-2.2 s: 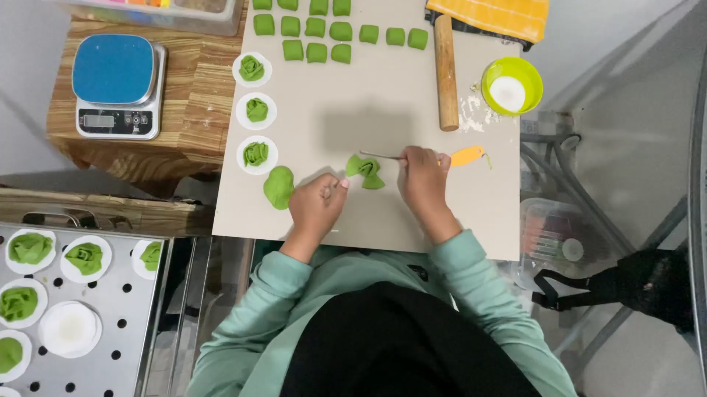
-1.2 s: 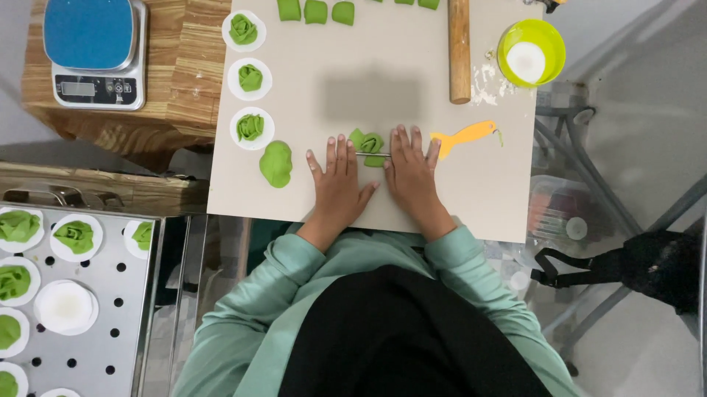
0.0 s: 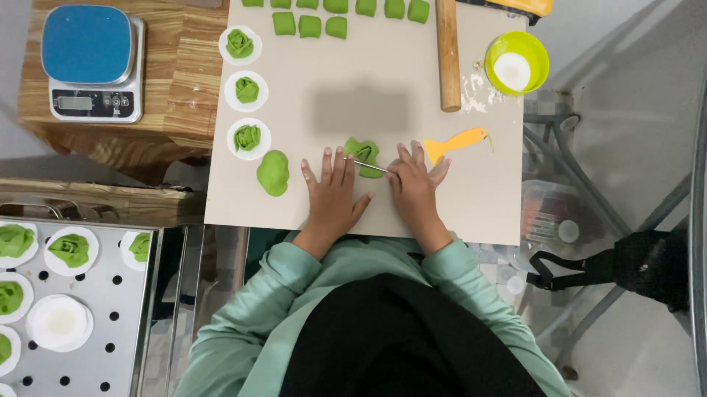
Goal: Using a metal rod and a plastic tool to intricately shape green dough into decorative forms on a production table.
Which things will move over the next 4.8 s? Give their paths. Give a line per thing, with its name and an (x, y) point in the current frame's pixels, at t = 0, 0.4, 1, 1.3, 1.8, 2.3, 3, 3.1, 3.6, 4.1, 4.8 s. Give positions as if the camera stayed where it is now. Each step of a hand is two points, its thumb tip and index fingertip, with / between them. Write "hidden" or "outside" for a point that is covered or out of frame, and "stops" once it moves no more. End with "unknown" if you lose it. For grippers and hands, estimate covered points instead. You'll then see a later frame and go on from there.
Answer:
left hand: (374, 194)/(351, 157) (377, 200)/(356, 161) (378, 193)/(354, 154) (368, 196)/(352, 155) (363, 195)/(347, 149) (361, 188)/(346, 143) (360, 197)/(348, 154) (359, 201)/(349, 159) (359, 192)/(344, 152) (372, 196)/(362, 161) (376, 200)/(366, 165)
right hand: (388, 171)/(391, 169) (388, 177)/(389, 168) (378, 178)/(388, 147) (381, 177)/(388, 146) (379, 169)/(388, 136) (378, 162)/(386, 128) (383, 176)/(387, 139) (383, 184)/(389, 145) (394, 169)/(395, 142) (393, 178)/(394, 177) (397, 183)/(389, 178)

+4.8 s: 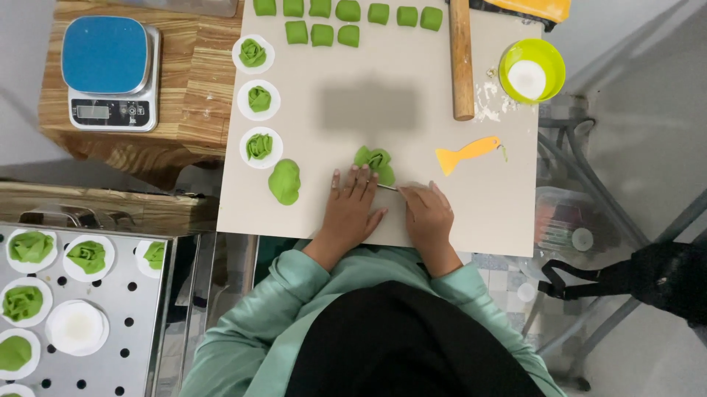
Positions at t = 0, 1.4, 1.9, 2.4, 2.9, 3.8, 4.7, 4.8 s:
thin metal rod: (387, 186) (393, 193) (389, 198) (403, 185) (394, 181) (428, 174) (402, 141) (402, 141)
left hand: (387, 210)/(377, 174) (402, 227)/(400, 188) (399, 242)/(388, 194) (396, 209)/(377, 167) (384, 209)/(371, 169) (391, 215)/(378, 180) stops
right hand: (408, 193)/(400, 188) (414, 209)/(404, 197) (410, 212)/(397, 205) (420, 189)/(417, 183) (407, 186)/(405, 184) (435, 180)/(434, 179) (474, 166)/(480, 154) (474, 166)/(482, 159)

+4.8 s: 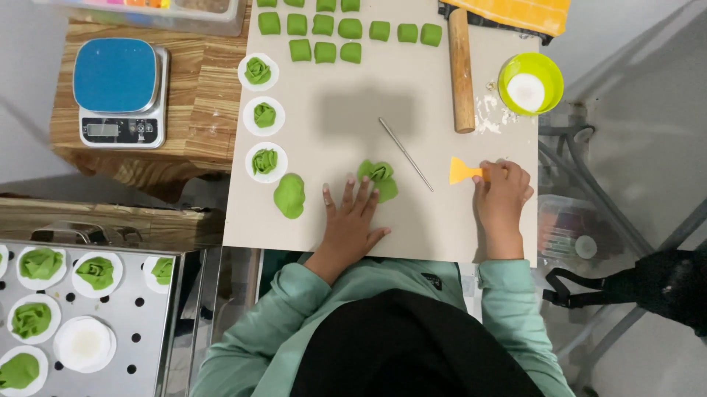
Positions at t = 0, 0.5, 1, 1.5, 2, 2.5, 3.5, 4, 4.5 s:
orange plastic scraper: (481, 172) (478, 188) (425, 217) (400, 212) (399, 216) (449, 192) (449, 184) stops
left hand: (391, 229)/(377, 190) (376, 217)/(358, 230) (379, 214)/(373, 191) (377, 216)/(375, 193) (373, 193)/(375, 197) (376, 187)/(372, 199) (375, 188)/(374, 190) (369, 183)/(371, 187) (366, 177)/(368, 181)
right hand: (476, 177)/(484, 170) (467, 193)/(479, 191) (428, 227)/(424, 226) (397, 225)/(396, 208) (399, 221)/(396, 205) (446, 201)/(451, 187) (391, 186)/(390, 182) (392, 181)/(394, 180) (391, 180)/(394, 180)

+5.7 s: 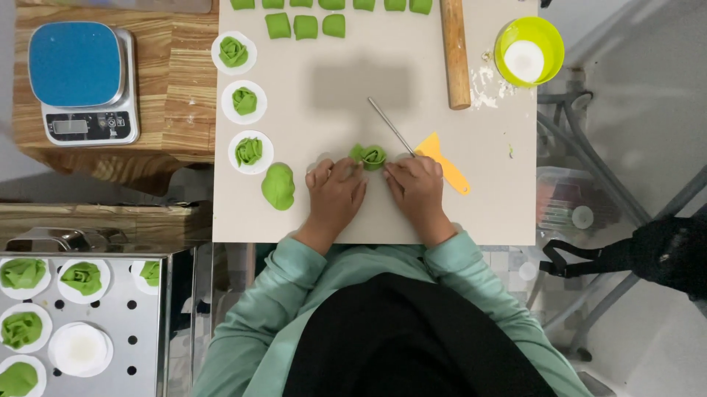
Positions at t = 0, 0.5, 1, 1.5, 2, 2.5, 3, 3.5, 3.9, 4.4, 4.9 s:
left hand: (365, 177)/(362, 169) (370, 183)/(364, 167) (375, 187)/(366, 172) (378, 189)/(371, 173) (382, 192)/(375, 176) (383, 192)/(375, 171) (374, 187)/(365, 173) (372, 183)/(360, 167) (375, 184)/(363, 166) (371, 182)/(357, 158) (368, 187)/(352, 161)
right hand: (387, 172)/(388, 168) (384, 171)/(387, 165) (383, 172)/(386, 168) (385, 171)/(389, 168) (382, 175)/(383, 171) (382, 174)/(386, 173) (386, 170)/(390, 171) (387, 167)/(391, 166) (386, 168)/(391, 169) (404, 161)/(400, 152) (412, 154)/(412, 154)

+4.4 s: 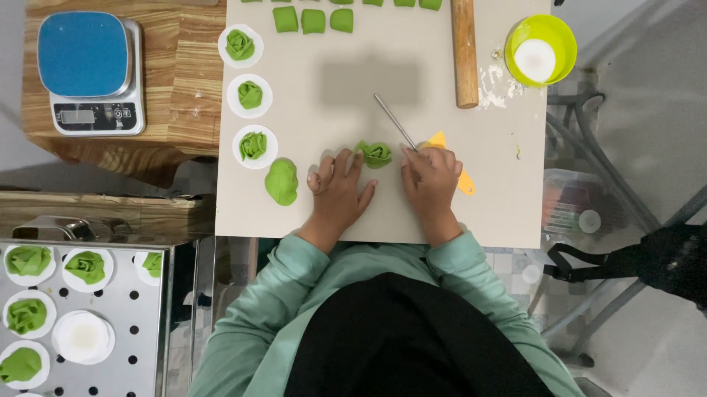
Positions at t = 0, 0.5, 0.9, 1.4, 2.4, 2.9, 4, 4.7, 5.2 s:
thin metal rod: (402, 130) (396, 134) (380, 137) (368, 146) (371, 143) (367, 139) stops
left hand: (374, 179)/(361, 155) (371, 184)/(356, 157) (337, 168)/(334, 156) (339, 166)/(341, 163) (344, 169)/(344, 168) (341, 153)/(335, 160) (347, 157)/(337, 163) (339, 139)/(328, 130) (344, 151)/(337, 150)
right hand: (409, 159)/(405, 150) (416, 152)/(416, 152) (410, 135)/(413, 142) (391, 127)/(392, 127) (392, 128)/(396, 125) (388, 121)/(395, 123) (377, 130)/(388, 130) (373, 122)/(392, 128) (377, 124)/(394, 130)

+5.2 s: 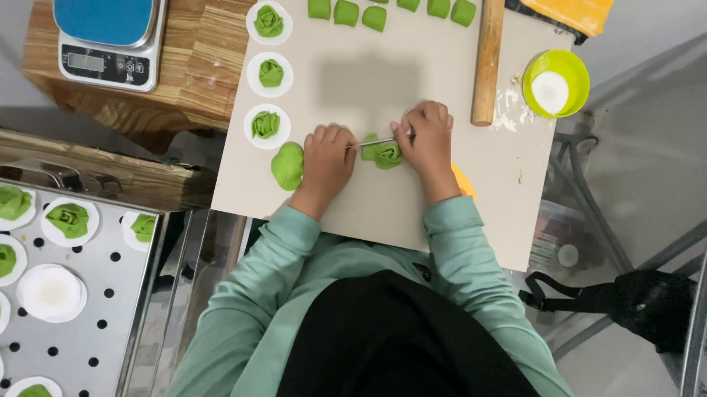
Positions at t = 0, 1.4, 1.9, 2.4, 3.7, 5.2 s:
thin metal rod: (378, 141) (375, 137) (380, 136) (385, 128) (381, 133) (394, 121)
left hand: (356, 146)/(350, 145) (355, 137)/(352, 140) (373, 155)/(363, 146) (375, 157)/(365, 141) (354, 138)/(355, 133) (382, 161)/(370, 135)
right hand: (394, 126)/(408, 135) (388, 135)/(393, 133) (390, 130)/(397, 129) (393, 125)/(401, 129) (393, 127)/(399, 131) (401, 119)/(408, 126)

